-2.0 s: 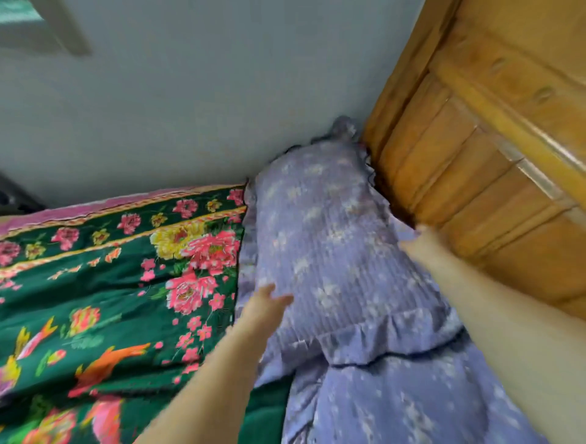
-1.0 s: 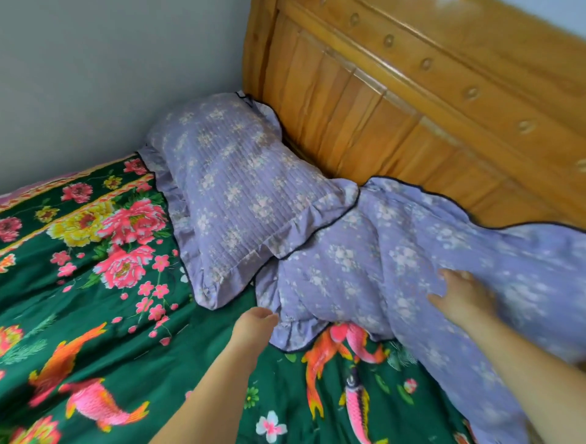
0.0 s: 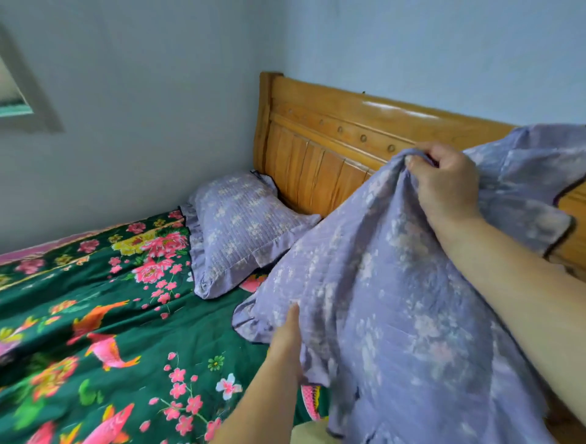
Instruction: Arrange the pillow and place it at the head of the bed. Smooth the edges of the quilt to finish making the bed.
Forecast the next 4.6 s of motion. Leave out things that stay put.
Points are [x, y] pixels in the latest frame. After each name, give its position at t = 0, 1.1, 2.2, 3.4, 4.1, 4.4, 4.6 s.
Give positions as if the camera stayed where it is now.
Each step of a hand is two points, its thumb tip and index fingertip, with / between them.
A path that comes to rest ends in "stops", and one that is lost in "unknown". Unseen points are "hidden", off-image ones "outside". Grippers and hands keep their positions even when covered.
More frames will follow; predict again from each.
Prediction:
purple floral ruffled pillow: [403, 298] [364, 338] [364, 338] hidden hidden hidden hidden
green quilt with koi and flowers: [110, 348] [110, 348] [110, 348] [97, 328] [57, 339] [70, 336] [72, 333]
left hand: [298, 301]/[301, 333] [255, 333]/[252, 346] [141, 373]/[132, 371] [103, 297]/[86, 290] [101, 300]/[87, 295] [51, 286]/[24, 290] [52, 278]/[30, 289]
right hand: [409, 156]/[400, 153] [447, 323]/[454, 323] [226, 347]/[225, 348] [104, 297]/[110, 281] [63, 282]/[73, 271] [62, 278]/[73, 270] [62, 277]/[73, 269]

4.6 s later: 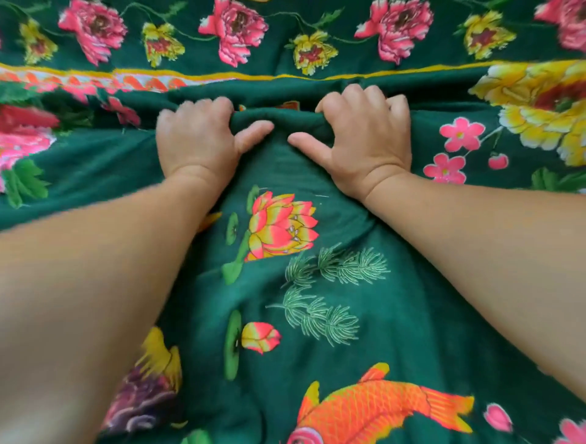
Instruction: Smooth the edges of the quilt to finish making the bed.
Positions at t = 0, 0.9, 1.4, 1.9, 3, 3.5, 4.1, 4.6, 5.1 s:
green quilt with koi and flowers: [266, 256] [242, 169] [236, 144] [291, 140] [273, 150] [259, 196] [162, 309] [122, 400] [141, 360]
left hand: [269, 113]/[218, 114] [240, 81]/[233, 100] [242, 81]/[231, 62] [244, 81]/[227, 62] [245, 82]/[229, 63] [245, 82]/[229, 63] [136, 269]/[116, 227] [87, 360]/[71, 315] [85, 354]/[74, 314]
right hand: [291, 127]/[320, 103] [273, 38]/outside outside outside outside [299, 181]/[306, 148] [301, 175]/[295, 158] [301, 172]/[299, 149] [316, 331]/[336, 269]

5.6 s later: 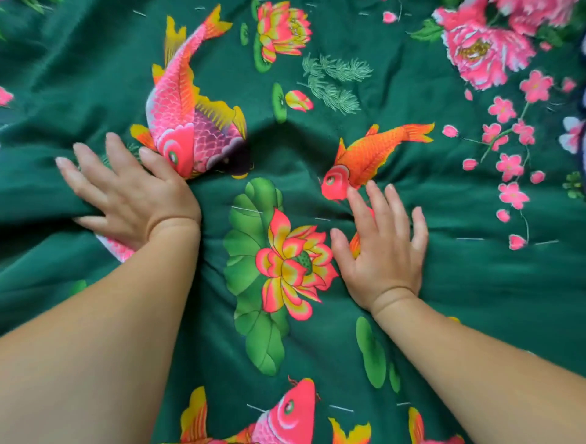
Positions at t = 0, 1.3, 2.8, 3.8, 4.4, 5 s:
green quilt with koi and flowers: [256, 256] [256, 256] outside outside outside outside
left hand: [141, 153]/[111, 138] outside unknown
right hand: [334, 229]/[350, 191] outside outside unknown

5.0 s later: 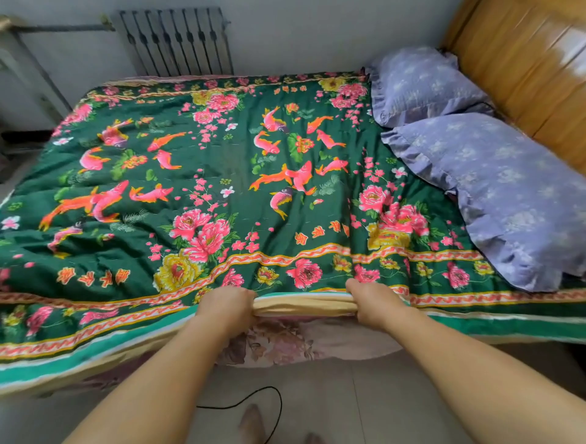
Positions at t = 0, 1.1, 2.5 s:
green quilt with koi and flowers: [229, 188] [240, 201] [352, 234]
left hand: [254, 308]/[253, 302] [241, 345]/[250, 335] [430, 329]/[415, 289]
right hand: [362, 304]/[353, 295] [359, 339]/[356, 333] [496, 334]/[470, 302]

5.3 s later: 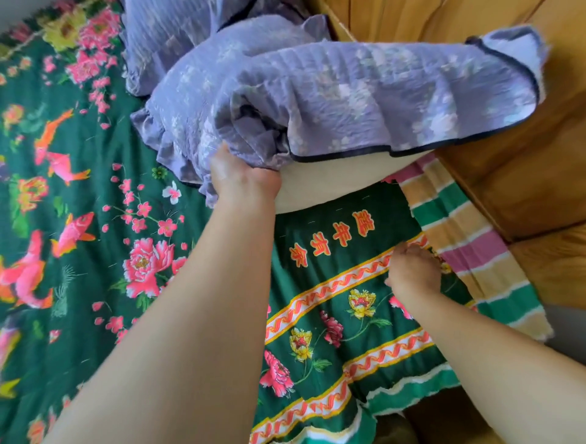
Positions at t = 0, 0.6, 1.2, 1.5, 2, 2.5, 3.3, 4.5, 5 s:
purple floral ruffled pillow: [293, 105] [299, 104] [304, 154] [310, 165] [319, 165] [161, 159] stops
green quilt with koi and flowers: [119, 256] [108, 243] [129, 274] [30, 274] [30, 274] [30, 274] [30, 274] [30, 274] outside
left hand: [238, 129]/[249, 109] [224, 127]/[242, 97] [276, 245]/[288, 244] [279, 276]/[283, 272] [279, 310]/[280, 291] [130, 392]/[133, 358] outside outside outside
right hand: [392, 270]/[409, 244] [454, 224]/[439, 206] [430, 266]/[444, 272] [489, 256]/[474, 252] [480, 208]/[514, 189] [329, 294]/[357, 255] outside outside outside

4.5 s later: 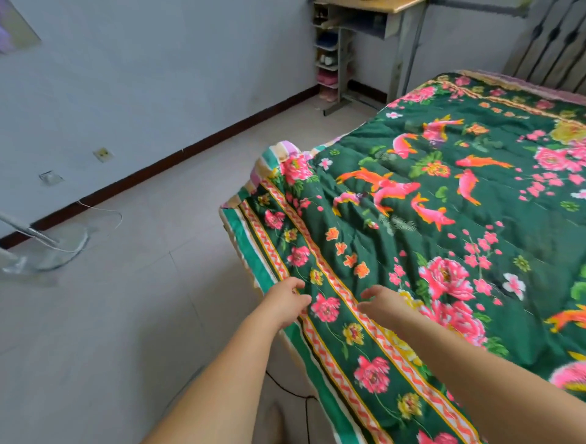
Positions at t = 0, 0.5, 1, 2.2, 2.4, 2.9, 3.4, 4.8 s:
green quilt with koi and flowers: [485, 247] [372, 186] [322, 136] [320, 148] [297, 142] [278, 139] [262, 136] [253, 152]
left hand: [310, 294]/[305, 284] [221, 195]/[223, 189] [218, 153]/[222, 151] [253, 159]/[253, 166] [239, 149]/[237, 151] [217, 143]/[217, 150] [209, 146]/[214, 153] [185, 205]/[210, 190]
right hand: [359, 304]/[361, 297] [264, 232]/[275, 226] [251, 181]/[261, 181] [218, 189]/[256, 177] [221, 187]/[250, 179] [212, 184]/[218, 182] [213, 184]/[217, 184] [192, 205]/[197, 206]

